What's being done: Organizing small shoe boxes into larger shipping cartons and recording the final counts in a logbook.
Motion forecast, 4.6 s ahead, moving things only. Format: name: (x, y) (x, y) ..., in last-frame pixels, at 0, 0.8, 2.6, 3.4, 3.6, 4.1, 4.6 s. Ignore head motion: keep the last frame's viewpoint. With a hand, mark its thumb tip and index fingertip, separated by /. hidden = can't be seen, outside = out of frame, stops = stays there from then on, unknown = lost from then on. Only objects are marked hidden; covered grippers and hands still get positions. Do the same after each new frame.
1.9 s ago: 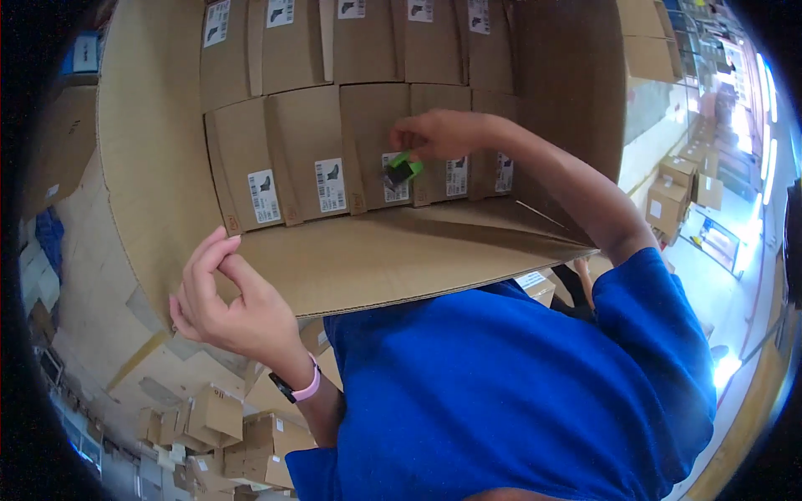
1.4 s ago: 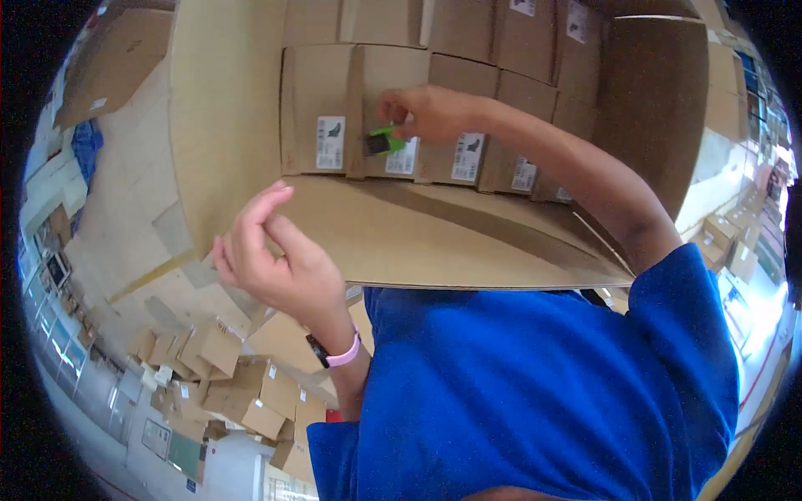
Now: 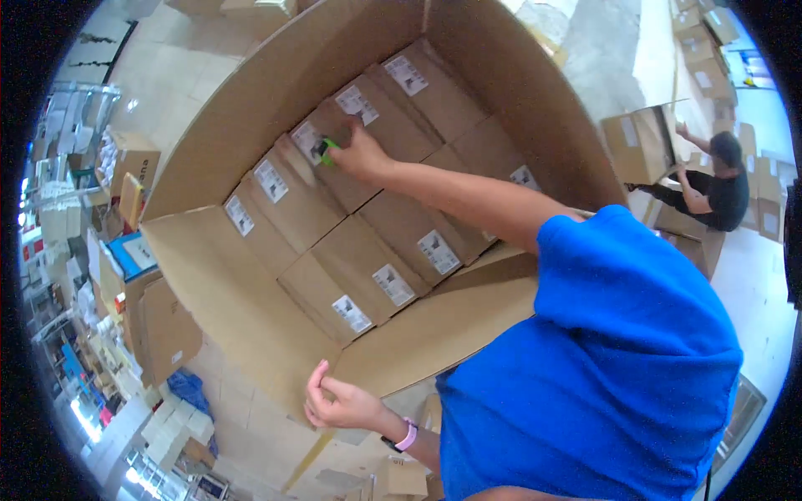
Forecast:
small green and black stamp: (323, 152) hidden (231, 297) (401, 318) (411, 311) hidden hidden
large open carton of shoe boxes: (376, 207) (376, 207) (281, 285) (282, 283) (284, 281) (277, 341) (295, 423)
left hand: (306, 383)/(315, 375) outside (178, 420)/(179, 402) (198, 426)/(197, 414) (203, 426)/(205, 424) (195, 435)/(195, 428) (195, 455)/(194, 449)
right hand: (322, 147)/(336, 114) (238, 363)/(250, 348) (207, 284)/(215, 277) (324, 321)/(396, 288) (352, 309)/(385, 274) outside/(347, 497) outside

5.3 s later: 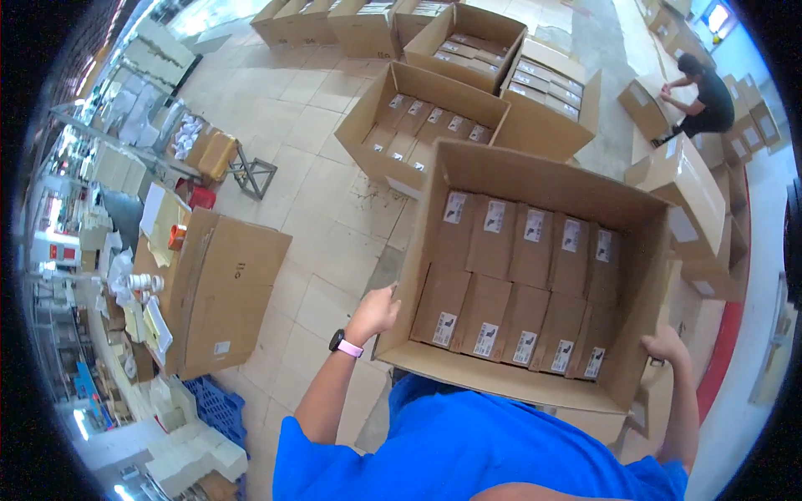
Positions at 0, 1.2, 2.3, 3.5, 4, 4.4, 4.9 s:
small green and black stamp: (655, 361) (514, 270) (526, 123) (470, 98) (483, 93) (486, 95) (478, 92)
large open carton of shoe boxes: (526, 282) (341, 243) stops
large open carton of shoe boxes: (420, 132) (420, 132) (420, 132) (425, 125) (429, 118) (426, 125) (425, 137)
left hand: (398, 304)/(395, 287) (371, 362)/(371, 366) (415, 171)/(414, 170) (427, 149)/(425, 156) (434, 144)/(432, 151) stops
right hand: (645, 339)/(649, 342) (516, 259)/(508, 263) (528, 116)/(525, 120) (478, 96)/(480, 96) (489, 93)/(487, 94) (487, 96)/(489, 98) (481, 91)/(482, 90)

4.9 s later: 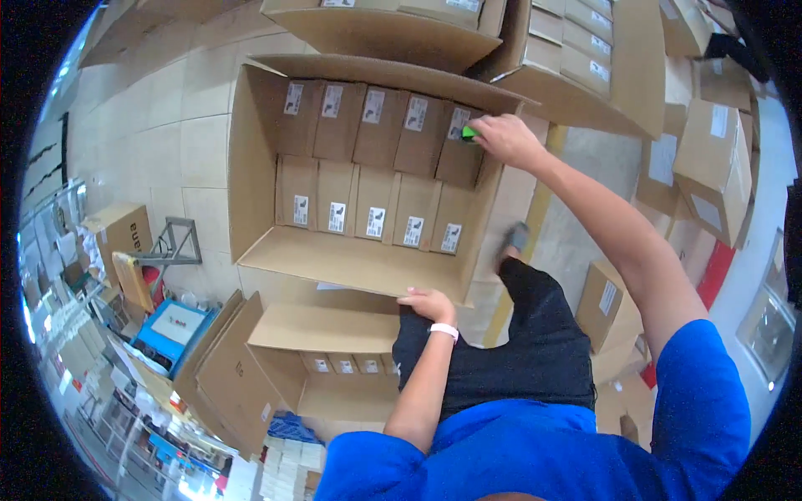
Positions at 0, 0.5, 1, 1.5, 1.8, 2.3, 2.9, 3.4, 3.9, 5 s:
small green and black stamp: (469, 133) (457, 254) (403, 315) (251, 211) (173, 209) (205, 176) (302, 126) (327, 59) (399, 74) (461, 206)
large open carton of shoe boxes: (370, 169) (387, 170) stops
left hand: (411, 284)/(396, 291) (235, 295)/(233, 287) (175, 238)/(185, 233) (152, 172)/(161, 166) (136, 162)/(144, 158) (140, 112)/(150, 99) (218, 78)/(233, 56) (255, 39)/(257, 26) (255, 45)/(279, 26) (267, 47)/(273, 37)
right hand: (475, 132)/(476, 121) (463, 250)/(469, 248) (406, 317)/(409, 320) (243, 216)/(254, 218) (170, 208)/(180, 213) (201, 178)/(215, 177) (303, 129)/(305, 139) (326, 61)/(335, 65) (403, 76)/(408, 81) (458, 216)/(456, 213)

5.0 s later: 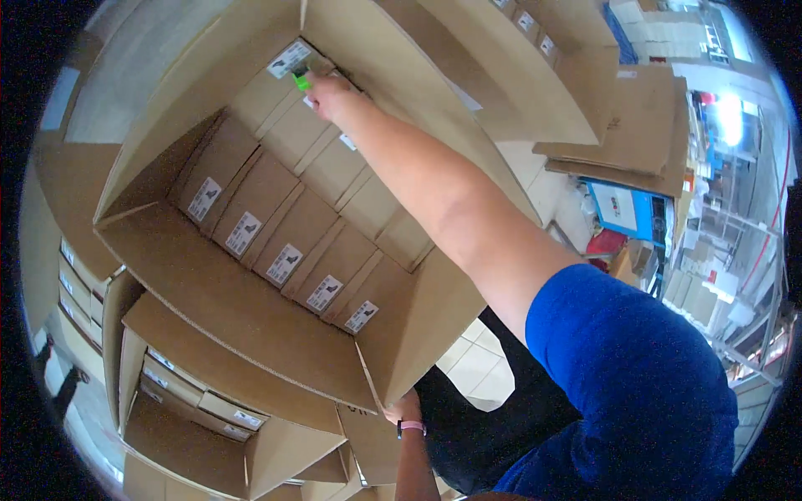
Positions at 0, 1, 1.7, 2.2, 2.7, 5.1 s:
small green and black stamp: (302, 78) (414, 182) (392, 300) (422, 323) (474, 247) outside
left hand: (406, 378)/(396, 381) (412, 358)/(400, 359) (408, 332)/(411, 316) (433, 342)/(437, 323) (441, 356)/(434, 346) unknown
right hand: (312, 66)/(314, 70) (419, 187)/(415, 190) (408, 288)/(394, 284) (433, 305)/(417, 307) (478, 241)/(470, 233) unknown

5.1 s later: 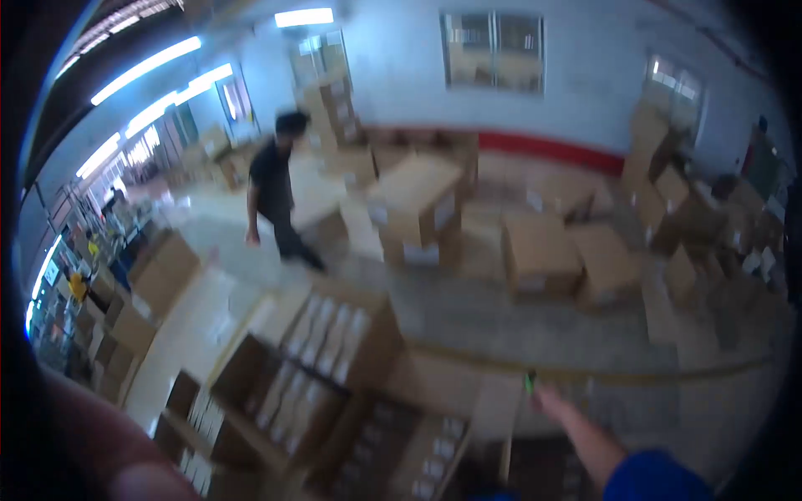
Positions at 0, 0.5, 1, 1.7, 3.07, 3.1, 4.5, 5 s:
small green and black stamp: (531, 382) (561, 440) (594, 425) (594, 364) (445, 218) (440, 214) (367, 168) (361, 137)
right hand: (538, 385)/(532, 393) (560, 439)/(559, 443) (594, 419)/(592, 426) (592, 364)/(595, 370) (446, 216)/(446, 220) (442, 213)/(442, 217) (366, 167)/(371, 170) (361, 138)/(366, 138)

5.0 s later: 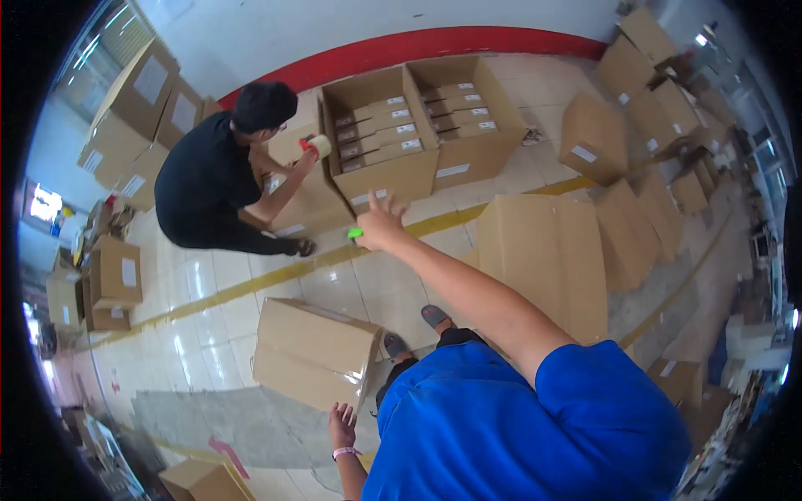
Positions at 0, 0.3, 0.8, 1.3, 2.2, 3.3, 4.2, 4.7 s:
small green and black stamp: (356, 234) (449, 182) (593, 156) (650, 263) (385, 397) (566, 451) (628, 461) (697, 428)
left hand: (334, 407)/(337, 401) (353, 392)/(360, 393) (304, 315)/(305, 321) (359, 379)/(363, 378) (381, 438)/(387, 432) (482, 329)/(486, 327) (568, 276)/(562, 277) (529, 283)/(523, 286)
right hand: (360, 237)/(368, 228) (456, 192)/(463, 186) (597, 167)/(609, 159) (647, 267)/(654, 268) (400, 399)/(391, 373) (568, 460)/(564, 452) (627, 469)/(621, 468) (695, 429)/(694, 428)

